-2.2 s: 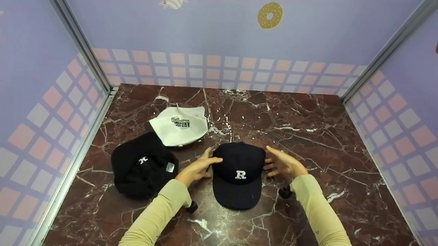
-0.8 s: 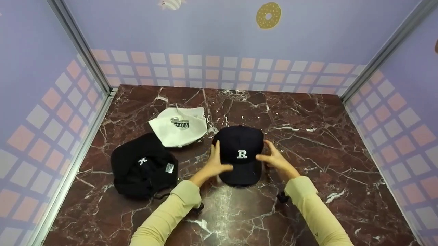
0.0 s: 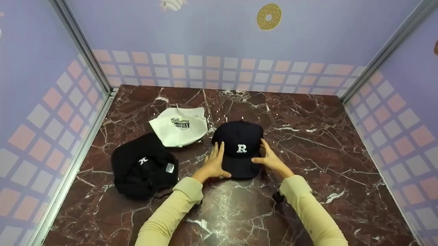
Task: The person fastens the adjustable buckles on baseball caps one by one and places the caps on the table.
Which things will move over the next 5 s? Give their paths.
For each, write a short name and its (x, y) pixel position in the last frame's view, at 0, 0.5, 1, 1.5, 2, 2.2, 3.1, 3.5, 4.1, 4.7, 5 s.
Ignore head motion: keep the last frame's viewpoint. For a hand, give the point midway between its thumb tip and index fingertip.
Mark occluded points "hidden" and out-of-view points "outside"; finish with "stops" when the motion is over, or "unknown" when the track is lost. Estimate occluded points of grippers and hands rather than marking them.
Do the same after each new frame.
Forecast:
navy baseball cap with white R: (239, 148) (237, 138) (237, 133) stops
white baseball cap with lettering: (180, 126) (180, 126) (180, 126) (180, 126) (180, 126) (180, 126) (179, 126) (180, 126) (192, 125) (196, 125) (198, 125)
left hand: (225, 156) (225, 149) (225, 145) (224, 141) (207, 123) (192, 116) (164, 125) (159, 127) (172, 129) (176, 133) (180, 134)
right hand: (254, 146) (248, 142) (246, 141) (255, 135) stops

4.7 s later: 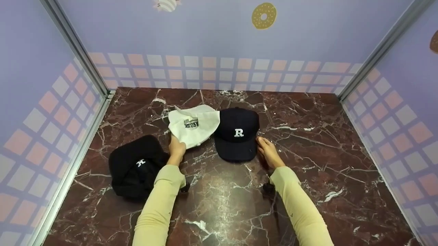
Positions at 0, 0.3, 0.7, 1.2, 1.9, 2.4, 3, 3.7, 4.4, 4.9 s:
navy baseball cap with white R: (237, 133) (237, 133) (243, 133) (250, 134) (255, 140) (260, 141) (262, 141) (265, 139) stops
white baseball cap with lettering: (193, 126) (195, 126) (203, 126) (209, 128) (211, 134) (217, 136) stops
left hand: (174, 134) (178, 135) (187, 135) (191, 137) (191, 143) (198, 144) (193, 130) (206, 129) (204, 133) (201, 130)
right hand: (255, 135) (255, 135) (258, 133) (264, 131) (270, 125) (275, 122) (272, 114) (234, 119) (229, 129) (231, 131)

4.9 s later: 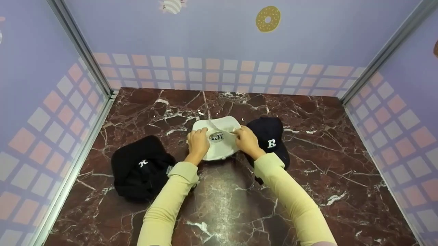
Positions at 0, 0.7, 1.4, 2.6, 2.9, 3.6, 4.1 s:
white baseball cap with lettering: (218, 139) (220, 139) (221, 140) (222, 142) (222, 142) (223, 144) (224, 146)
right hand: (234, 133) (237, 130) (246, 130) (221, 135) (221, 148) (230, 146) (233, 146)

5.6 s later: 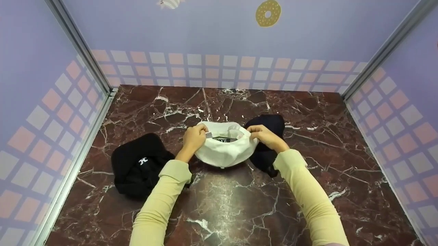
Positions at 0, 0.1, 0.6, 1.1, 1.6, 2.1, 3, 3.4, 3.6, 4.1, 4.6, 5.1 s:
left hand: (203, 129) (203, 129) (207, 129) (209, 129) (212, 122) (211, 119) (211, 126) (213, 127) (213, 128) (213, 132) stops
right hand: (246, 135) (244, 132) (240, 123) (232, 132) (234, 129) (235, 134) (228, 128) (223, 129) (226, 130) (232, 130) stops

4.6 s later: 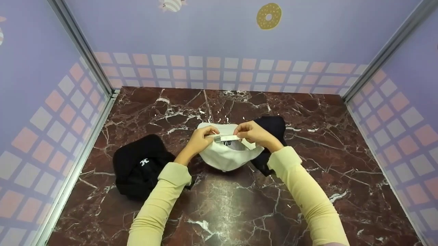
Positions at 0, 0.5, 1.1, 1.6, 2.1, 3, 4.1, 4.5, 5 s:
right hand: (234, 133) (235, 133) (235, 135) (229, 137) (228, 137) (225, 139) (223, 141) (225, 138) (226, 140)

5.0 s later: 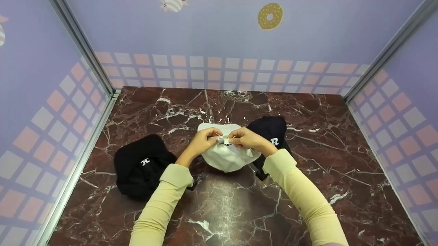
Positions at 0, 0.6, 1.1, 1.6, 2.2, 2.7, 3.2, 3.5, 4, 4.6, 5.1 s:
left hand: (218, 135) (217, 135) (217, 137) (219, 137) (219, 137) (220, 137) (218, 138) (220, 139) (220, 137) (224, 145) (223, 145)
right hand: (227, 140) (232, 142) (228, 142) (230, 141) (230, 142) (228, 141) (235, 141) (233, 142) stops

